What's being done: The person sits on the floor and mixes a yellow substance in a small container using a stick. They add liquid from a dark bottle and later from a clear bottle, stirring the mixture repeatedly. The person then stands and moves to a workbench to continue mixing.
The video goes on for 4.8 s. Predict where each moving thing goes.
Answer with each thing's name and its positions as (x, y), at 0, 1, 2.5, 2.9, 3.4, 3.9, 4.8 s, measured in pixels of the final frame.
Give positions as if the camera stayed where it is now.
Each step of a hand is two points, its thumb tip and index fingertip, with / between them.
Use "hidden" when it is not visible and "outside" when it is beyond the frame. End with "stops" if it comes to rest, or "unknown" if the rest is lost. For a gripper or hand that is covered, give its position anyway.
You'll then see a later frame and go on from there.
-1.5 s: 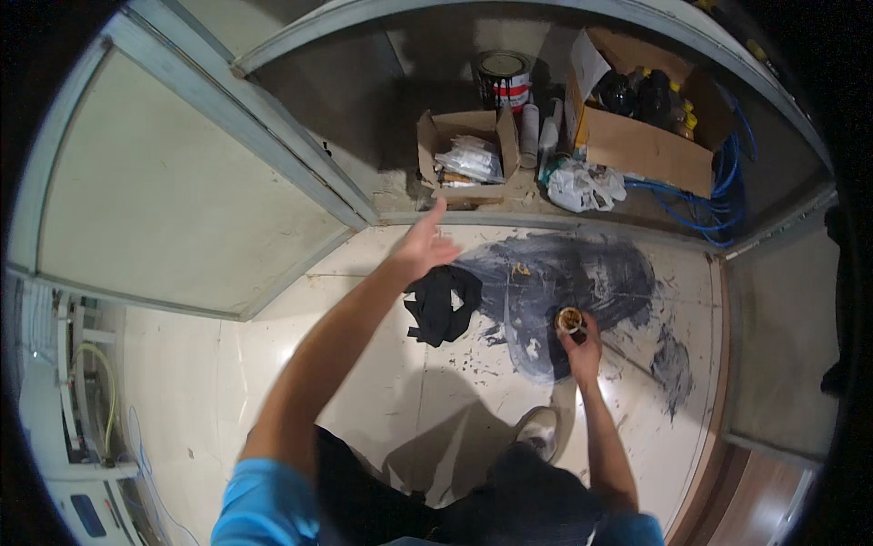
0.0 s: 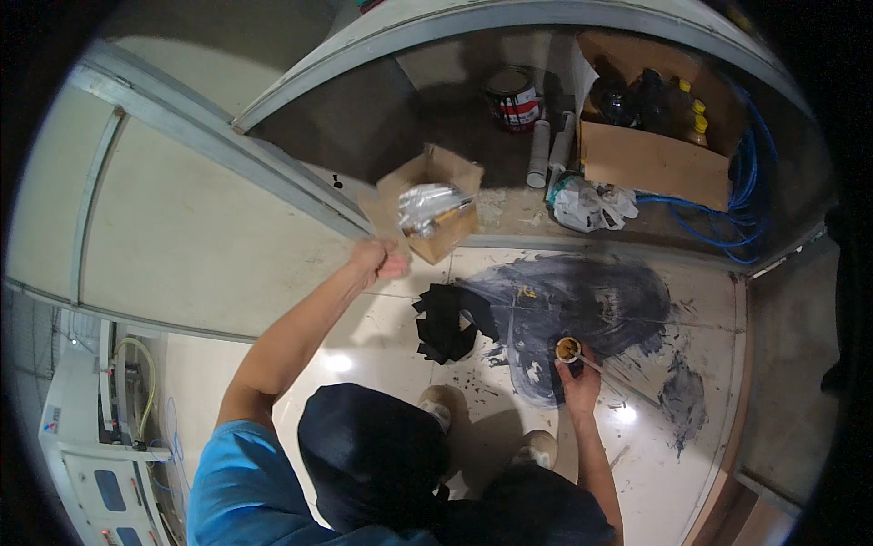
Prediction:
small cardboard box with plastic packets: (430, 205) (418, 231) (372, 321) stops
dark plastic bottle with handle: (647, 98) (647, 98) (647, 98) (647, 98) (670, 97) (698, 98) (556, 271)
dark blue bottle cap: hidden hidden (652, 77) (652, 77) hidden hidden (583, 204)
left hand: (395, 233)/(398, 243) (393, 251)/(397, 251) (636, 221)/(630, 211) (561, 313)/(543, 307) (468, 298)/(463, 295) (479, 295)/(473, 294) (521, 366)/(546, 292)
right hand: (558, 363)/(582, 341) (462, 219)/(472, 225) (515, 429)/(513, 424) (646, 211)/(665, 194) (650, 109)/(680, 87) (687, 89)/(707, 80) (528, 310)/(578, 263)

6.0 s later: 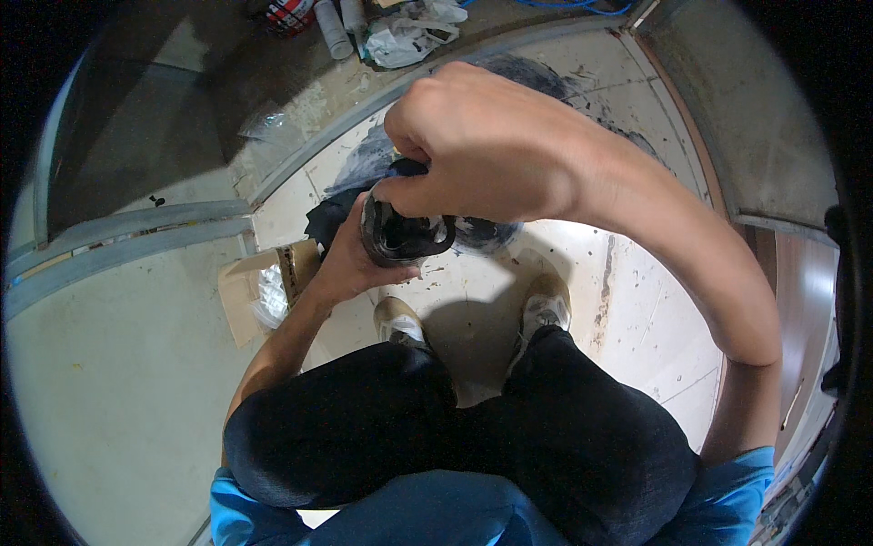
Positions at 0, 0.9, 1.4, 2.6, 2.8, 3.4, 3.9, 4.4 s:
dark plastic bottle with handle: (405, 222) (411, 232) (429, 228) (415, 240) (412, 240) (410, 239) (419, 230) (390, 182)
dark blue bottle cap: (408, 171) (423, 187) (456, 172) (484, 193) (482, 192) (482, 189) (479, 182) (504, 157)
left hand: (417, 277)/(391, 199) (414, 285)/(402, 199) (420, 283)/(413, 203) (394, 285)/(399, 215) (391, 284)/(396, 216) (387, 284)/(391, 217) (413, 272)/(401, 199) (411, 231)/(371, 175)
right hand: (395, 183)/(443, 169) (447, 207)/(404, 162) (489, 211)/(467, 161) (480, 229)/(486, 185) (479, 228)/(484, 184) (480, 228)/(484, 183) (480, 213)/(486, 168) (511, 179)/(516, 142)

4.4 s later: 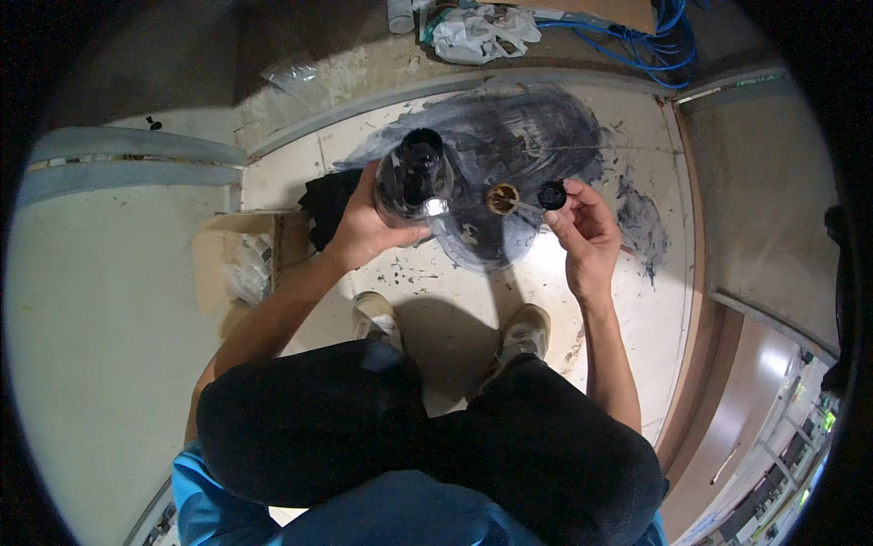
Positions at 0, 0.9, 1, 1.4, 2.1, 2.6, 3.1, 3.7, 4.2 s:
dark plastic bottle with handle: (415, 177) (409, 136) (408, 136) (408, 137) (410, 137) (409, 137) (409, 136) (448, 150) (443, 148)
dark blue bottle cap: (551, 195) (541, 191) (540, 191) (541, 190) (539, 191) (541, 190) (558, 186) (490, 84) (444, 108)
left hand: (426, 235)/(398, 164) (429, 192)/(396, 136) (429, 192)/(396, 136) (428, 192)/(395, 136) (427, 193)/(395, 136) (427, 193)/(395, 135) (430, 191)/(399, 136) (452, 187)/(417, 124) (454, 188)/(417, 123)
right hand: (546, 217)/(561, 183) (539, 212)/(552, 180) (538, 212)/(551, 180) (539, 212)/(552, 180) (539, 212)/(551, 180) (539, 210)/(550, 180) (557, 204)/(565, 179) (494, 119)/(497, 72) (485, 126)/(450, 87)

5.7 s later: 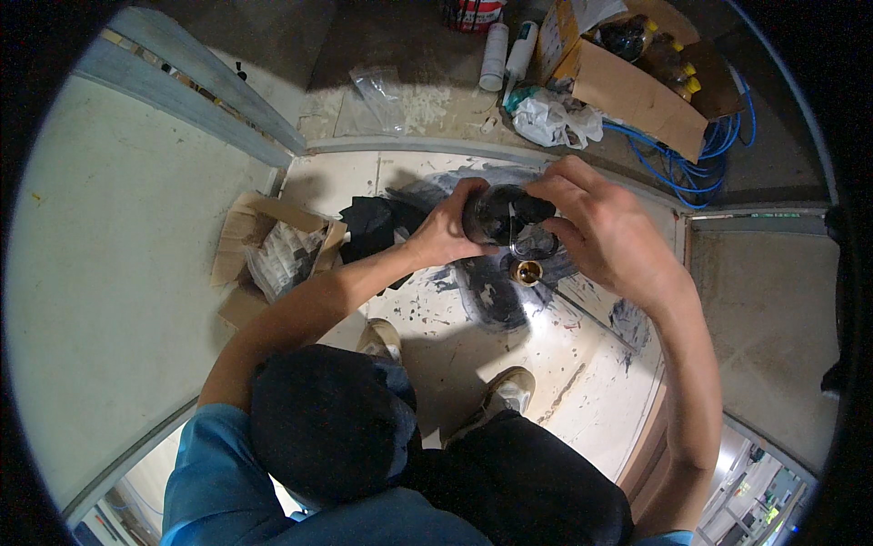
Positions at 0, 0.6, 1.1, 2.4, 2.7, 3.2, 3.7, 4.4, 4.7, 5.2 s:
small jar of yellow paste: (528, 273) (528, 273) (528, 273) (531, 273) (528, 273) (528, 282) (525, 289) stops
thin metal stirring stick: (580, 308) (580, 308) (580, 308) (587, 298) (602, 316) (611, 341) (607, 341) (612, 345) (607, 348) (619, 340)
dark plastic bottle with handle: (501, 216) (509, 164) stops
dark blue bottle cap: (540, 206) (573, 148) (545, 153) stops
left hand: (494, 255)/(485, 185) (512, 209)/(485, 141) (505, 213)/(493, 149) (513, 292)/(528, 255) (502, 286)/(516, 253) (496, 294)/(514, 256) (492, 298)/(512, 260) (491, 301)/(510, 265) (488, 300)/(510, 263) (481, 296)/(503, 259)
right hand: (558, 227)/(538, 191) (527, 143)/(548, 129) (534, 315)/(539, 324) (554, 292)/(547, 289) (559, 299)/(551, 292) (564, 314)/(550, 308) (564, 318)/(548, 315) (559, 321)/(545, 315) (559, 322)/(546, 316) (558, 315)/(540, 320)

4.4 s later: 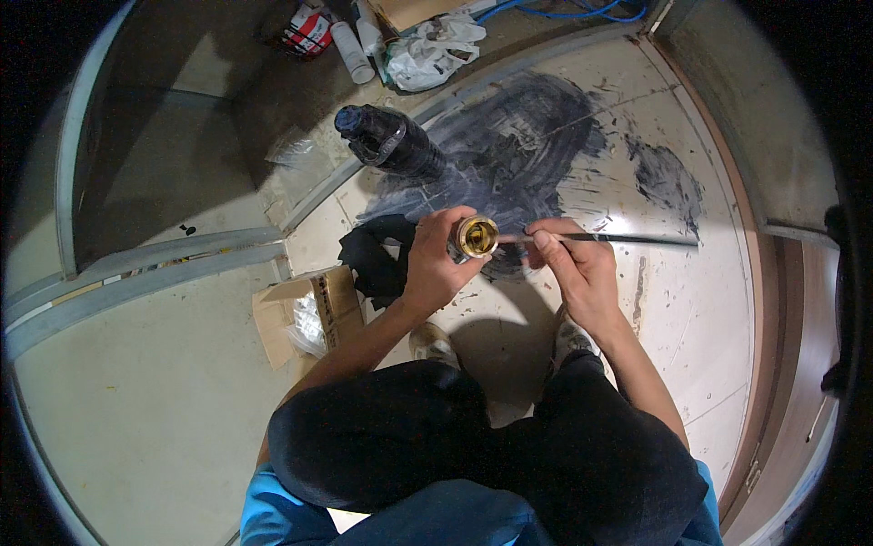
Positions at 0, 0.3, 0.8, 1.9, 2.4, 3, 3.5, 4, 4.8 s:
small jar of yellow paste: (475, 238) (472, 238) (473, 236) (478, 236) (474, 237) (469, 231) (466, 227) (463, 236) (450, 219)
thin metal stirring stick: (589, 238) (584, 246) (608, 225) (589, 226) (581, 244) (416, 264) (419, 298) (426, 305) (404, 289)
left hand: (484, 257)/(470, 214) (482, 257)/(470, 212) (475, 257)/(463, 213) (483, 257)/(470, 214) (484, 258)/(470, 214) (455, 241)/(454, 215) (446, 235)/(450, 217) (463, 251)/(450, 221) (433, 230)/(421, 203)
right hand: (537, 240)/(528, 242) (537, 243)/(528, 242) (529, 236)/(524, 251) (538, 234)/(529, 242) (535, 237)/(526, 241) (465, 261)/(451, 242) (461, 270)/(458, 257) (615, 185)/(609, 178) (710, 348)/(687, 324)

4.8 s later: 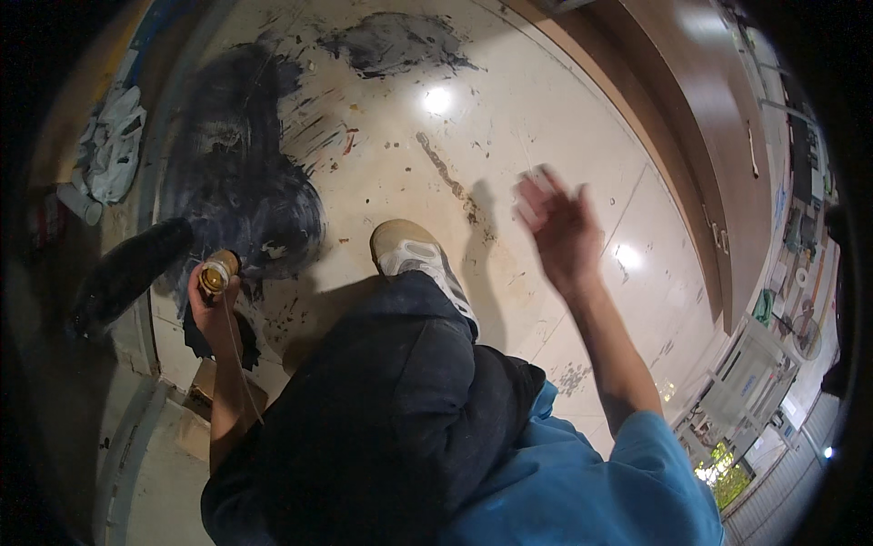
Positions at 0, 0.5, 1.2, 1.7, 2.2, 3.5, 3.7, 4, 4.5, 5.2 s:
small jar of yellow paste: (217, 274) (217, 277) (211, 276) (228, 247) (244, 253) (243, 255) (245, 255) (248, 254) (250, 257) (255, 257)
thin metal stirring stick: (239, 355) (240, 369) (203, 381) (257, 391) (312, 223) (348, 204) (350, 200) (348, 207) (350, 199) (356, 212)
left hand: (227, 280)/(206, 264) (232, 284)/(206, 268) (231, 289)/(203, 258) (248, 259)/(220, 229) (265, 267)/(228, 235) (266, 270)/(226, 235) (267, 270)/(228, 233) (270, 273)/(231, 234) stops
right hand: (571, 190)/(529, 176) (568, 163)/(511, 144) (340, 217)/(329, 178) (258, 324)/(231, 313) (254, 251)/(250, 243) (277, 238)/(275, 238) (282, 237)/(281, 242) (282, 238)/(283, 240) (281, 244)/(281, 244) (288, 239)/(287, 242)

